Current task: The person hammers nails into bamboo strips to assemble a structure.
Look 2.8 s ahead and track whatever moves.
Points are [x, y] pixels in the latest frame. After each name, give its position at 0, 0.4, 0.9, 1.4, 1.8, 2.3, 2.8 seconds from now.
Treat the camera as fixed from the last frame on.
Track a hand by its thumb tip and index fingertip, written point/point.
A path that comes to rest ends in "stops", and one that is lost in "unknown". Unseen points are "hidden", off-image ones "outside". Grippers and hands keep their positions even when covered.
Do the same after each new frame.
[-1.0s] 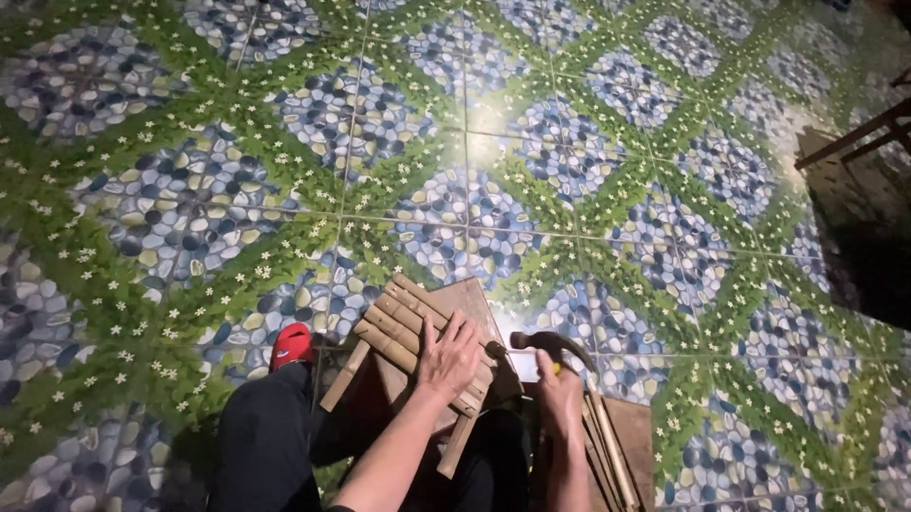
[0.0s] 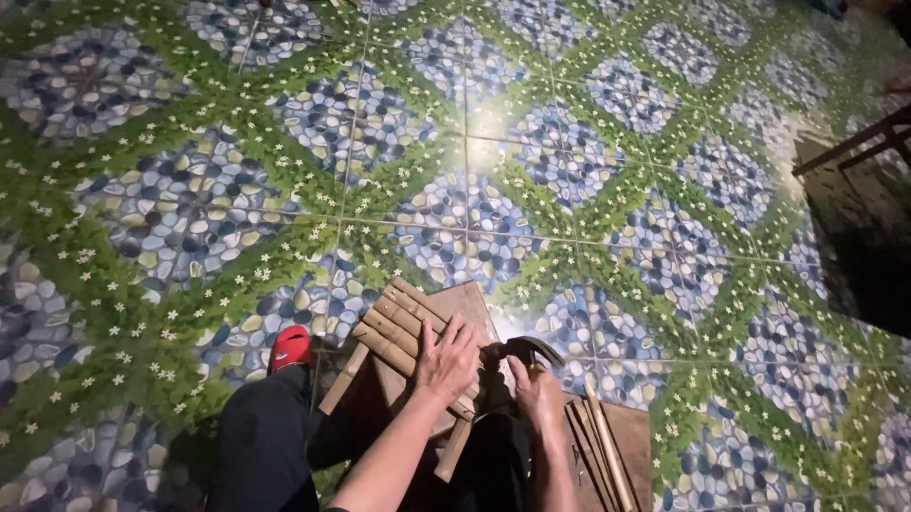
claw hammer: [535, 370] [536, 365] [535, 357] [520, 362] [524, 365] [567, 414] [550, 403]
left hand: [476, 352]/[479, 330] [477, 352]/[479, 331] [467, 355]/[475, 333] [466, 354]/[470, 342] [464, 357]/[472, 342] [388, 345]/[354, 330] [352, 348]/[342, 376]
right hand: [510, 358]/[523, 391] [515, 357]/[526, 384] [524, 358]/[530, 376] [512, 356]/[521, 370] [496, 355]/[515, 382] [561, 407]/[565, 425] [542, 409]/[539, 401]

